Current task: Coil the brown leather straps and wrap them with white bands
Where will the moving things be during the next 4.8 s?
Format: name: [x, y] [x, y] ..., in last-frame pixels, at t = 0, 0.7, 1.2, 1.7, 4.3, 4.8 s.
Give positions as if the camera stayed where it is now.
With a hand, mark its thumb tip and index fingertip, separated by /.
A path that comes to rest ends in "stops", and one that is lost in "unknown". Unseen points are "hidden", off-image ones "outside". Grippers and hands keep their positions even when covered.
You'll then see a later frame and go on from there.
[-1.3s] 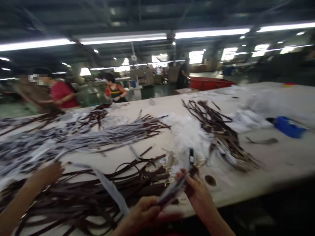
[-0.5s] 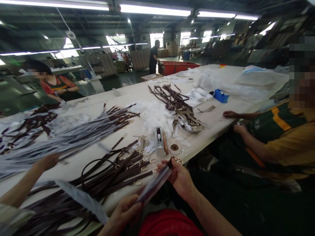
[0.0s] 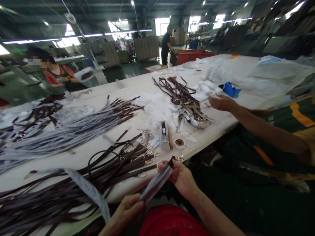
brown leather strap in translucent white sleeve: [157, 182] [116, 208] [125, 202] [178, 183] [160, 193] [164, 192]
left hand: [145, 202]/[141, 212] [159, 199]/[156, 202] [167, 196]/[163, 196] [167, 194]/[163, 199] [158, 181]/[159, 177] [139, 173]/[143, 171]

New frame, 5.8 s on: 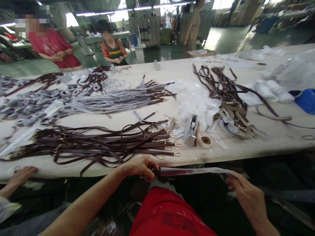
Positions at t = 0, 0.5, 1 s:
brown leather strap in translucent white sleeve: [190, 172] [194, 172] [198, 171]
left hand: [155, 180]/[158, 176] [158, 184]/[161, 175] [166, 180]/[164, 176]
right hand: [228, 176]/[224, 171] [228, 173]/[225, 171] [232, 172]/[230, 165]

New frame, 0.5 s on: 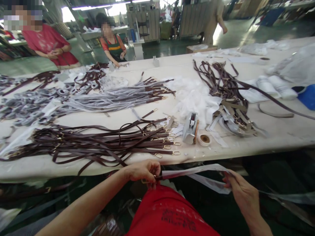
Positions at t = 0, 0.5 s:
left hand: [155, 184]/[158, 175] [163, 180]/[162, 176]
right hand: [226, 173]/[223, 170] [231, 171]/[229, 165]

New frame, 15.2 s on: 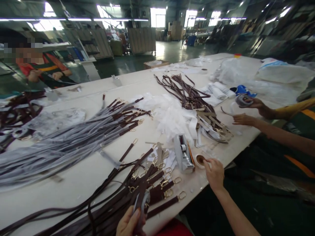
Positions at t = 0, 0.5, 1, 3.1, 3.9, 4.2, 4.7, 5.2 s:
brown leather strap in translucent white sleeve: hidden hidden hidden [189, 181] [180, 178] [180, 181] stops
grey-white paper band: [160, 155] [160, 150] [161, 153] [236, 198] [200, 181] [199, 182] [198, 187] [198, 188]
right hand: [203, 162]/[201, 163] [160, 155]/[163, 158] [166, 148]/[167, 153] [228, 194]/[224, 192] [215, 180]/[214, 181] [213, 182]/[213, 183] [212, 186]/[212, 187] [211, 187]/[211, 186]

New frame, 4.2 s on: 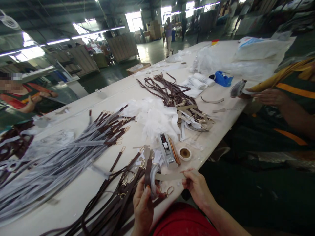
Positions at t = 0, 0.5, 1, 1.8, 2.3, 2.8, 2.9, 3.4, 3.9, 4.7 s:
brown leather strap in translucent white sleeve: [153, 179] [152, 181] [152, 180] [153, 184] [155, 186] [156, 185] [156, 186] [159, 187] stops
grey-white paper band: [170, 176] [169, 180] [169, 182] [170, 182] [174, 182] [175, 183] [176, 184] [174, 222] [184, 184] [182, 181]
left hand: [149, 187]/[150, 179] [146, 188]/[148, 181] [147, 187]/[148, 181] [148, 192]/[150, 185] [152, 197]/[151, 186] [151, 192]/[152, 192] [150, 192]/[152, 193] [154, 195]/[154, 188] [150, 192]/[155, 191] [152, 192]/[158, 188]
right hand: [184, 173]/[186, 173] [183, 177]/[185, 177] [183, 178]/[184, 177] [185, 179]/[186, 179] [187, 179]/[190, 179] [190, 181]/[184, 177] [194, 176]/[189, 178] [166, 192]/[157, 193] [194, 167]/[189, 171] [189, 170]/[188, 170]

